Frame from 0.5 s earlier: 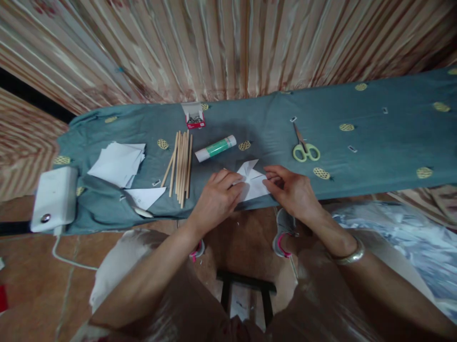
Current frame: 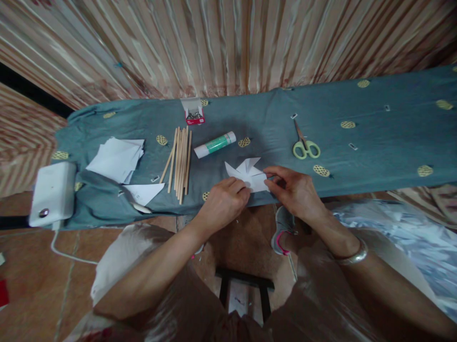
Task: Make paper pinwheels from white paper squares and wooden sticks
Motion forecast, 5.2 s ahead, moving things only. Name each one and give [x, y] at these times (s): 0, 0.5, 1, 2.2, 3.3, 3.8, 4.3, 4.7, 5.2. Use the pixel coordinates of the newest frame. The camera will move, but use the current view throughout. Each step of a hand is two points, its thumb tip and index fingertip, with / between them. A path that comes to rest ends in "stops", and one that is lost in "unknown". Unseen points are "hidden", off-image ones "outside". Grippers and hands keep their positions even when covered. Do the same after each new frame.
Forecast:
right hand: [268, 181]/[262, 173] [268, 197]/[262, 191] [260, 189]/[258, 191] [256, 189]/[256, 187] [260, 191]/[249, 189] [258, 192]/[243, 185] [264, 190]/[246, 180] [255, 190]/[245, 189] [261, 190]/[244, 182]

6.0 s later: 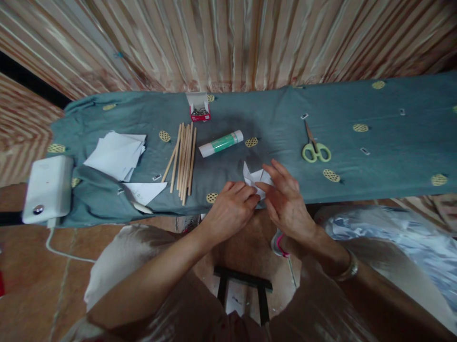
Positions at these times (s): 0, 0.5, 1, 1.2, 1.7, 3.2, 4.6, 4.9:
white paper pinwheel: [256, 181] [257, 182] [258, 181] [259, 181] [260, 182] [241, 169] stops
left hand: [257, 204]/[258, 201] [257, 205]/[258, 201] [258, 205]/[259, 200] [257, 205]/[259, 200] [257, 202]/[260, 198] [241, 173]/[242, 180] [245, 173]/[242, 171] [246, 175]/[243, 171]
right hand: [266, 195]/[249, 184] [269, 194]/[252, 187] [268, 194]/[259, 184] [268, 193]/[261, 184] [266, 195]/[264, 189] [250, 186]/[248, 190] [255, 179]/[254, 183] [254, 178]/[253, 183]

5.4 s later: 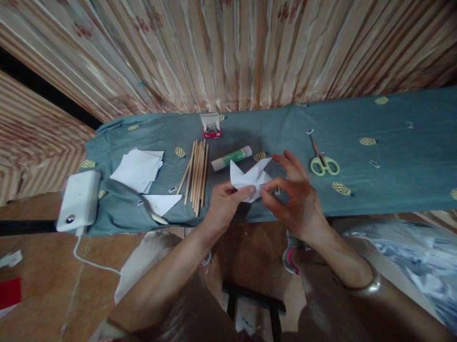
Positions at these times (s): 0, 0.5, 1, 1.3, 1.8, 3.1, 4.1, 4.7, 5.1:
white paper pinwheel: [251, 181] [251, 180] [246, 174] [225, 162] [189, 150] [168, 140] [221, 149] [226, 151] [229, 152]
left hand: [258, 187]/[255, 183] [257, 186]/[253, 184] [249, 176]/[247, 176] [227, 165]/[226, 166] [190, 153]/[192, 154] [168, 143]/[172, 145] [223, 153]/[219, 153] [229, 155]/[225, 155] [232, 156]/[228, 157]
right hand: [265, 191]/[264, 195] [262, 191]/[264, 194] [279, 178]/[279, 182] [273, 169]/[271, 170] [229, 143]/[227, 143] [208, 126]/[207, 132] [264, 180]/[259, 180] [257, 178]/[254, 182] [269, 176]/[264, 177]

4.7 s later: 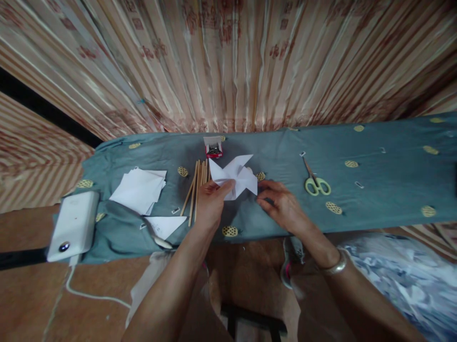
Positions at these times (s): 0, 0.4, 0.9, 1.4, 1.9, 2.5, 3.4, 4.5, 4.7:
white paper pinwheel: [234, 177] [236, 178] [243, 181] [256, 187] [283, 195] [290, 195] [287, 196] [283, 200] [281, 199]
small metal thumbtack: hidden hidden hidden [289, 201] [302, 209] [297, 205] [295, 206] [294, 208] hidden
left hand: [238, 181]/[232, 180] [240, 183]/[235, 182] [247, 185]/[241, 183] [261, 192]/[254, 191] [290, 202]/[284, 198] [296, 206]/[294, 201] [294, 206]/[293, 202] [289, 210]/[291, 208] [288, 209]/[287, 206]
right hand: [259, 199]/[257, 202] [271, 197]/[266, 198] [265, 202]/[262, 207] [291, 204]/[287, 203] [310, 214]/[303, 214] [301, 208]/[302, 209] [300, 209]/[300, 209] [293, 209]/[293, 209] [292, 208]/[292, 209]

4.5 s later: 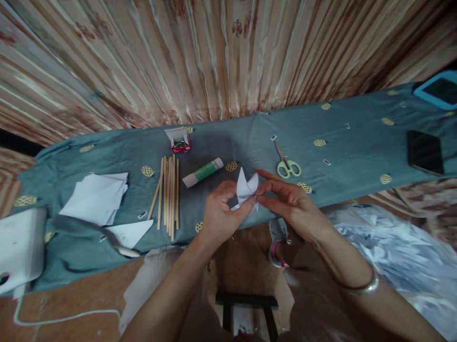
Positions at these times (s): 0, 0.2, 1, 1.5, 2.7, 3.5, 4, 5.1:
left hand: [253, 199]/[256, 196] [252, 198]/[252, 195] [253, 200]/[247, 198] [248, 196]/[244, 196] [247, 195]/[241, 193] [248, 195]/[242, 193] [248, 197]/[243, 194] [175, 184]/[177, 180]
right hand: [255, 198]/[257, 197] [254, 197]/[256, 198] [247, 200]/[248, 195] [243, 197]/[243, 190] [243, 199]/[243, 191] [243, 193]/[244, 191] [241, 195]/[243, 194] [249, 190]/[256, 193]

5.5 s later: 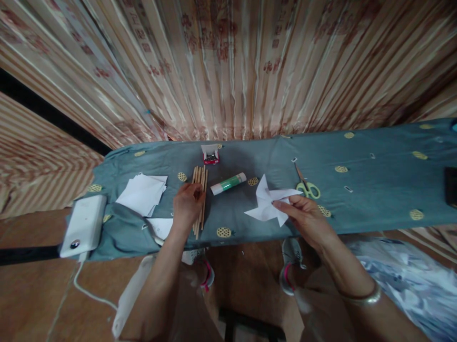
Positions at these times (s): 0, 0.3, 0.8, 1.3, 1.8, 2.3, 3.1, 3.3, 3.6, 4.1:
white paper pinwheel: [271, 202] [269, 203] [269, 203] [264, 230] [272, 235] [279, 229] [279, 228] [279, 229] [279, 229] [272, 220]
wooden stick: hidden hidden [196, 199] [251, 242] [262, 243] [261, 236] [262, 235] [262, 234] [263, 234] [256, 256]
left hand: [202, 193]/[204, 189] [202, 193]/[203, 189] [199, 193]/[202, 186] [258, 222]/[259, 223] [269, 229]/[267, 234] [269, 226]/[268, 232] unknown
right hand: [273, 204]/[278, 208] [273, 205]/[277, 208] [271, 205]/[274, 208] [271, 230]/[267, 227] [279, 230]/[273, 229] [289, 225]/[277, 221] [289, 227]/[278, 223] [289, 226]/[277, 223] [286, 226]/[280, 223] [274, 217]/[272, 219]

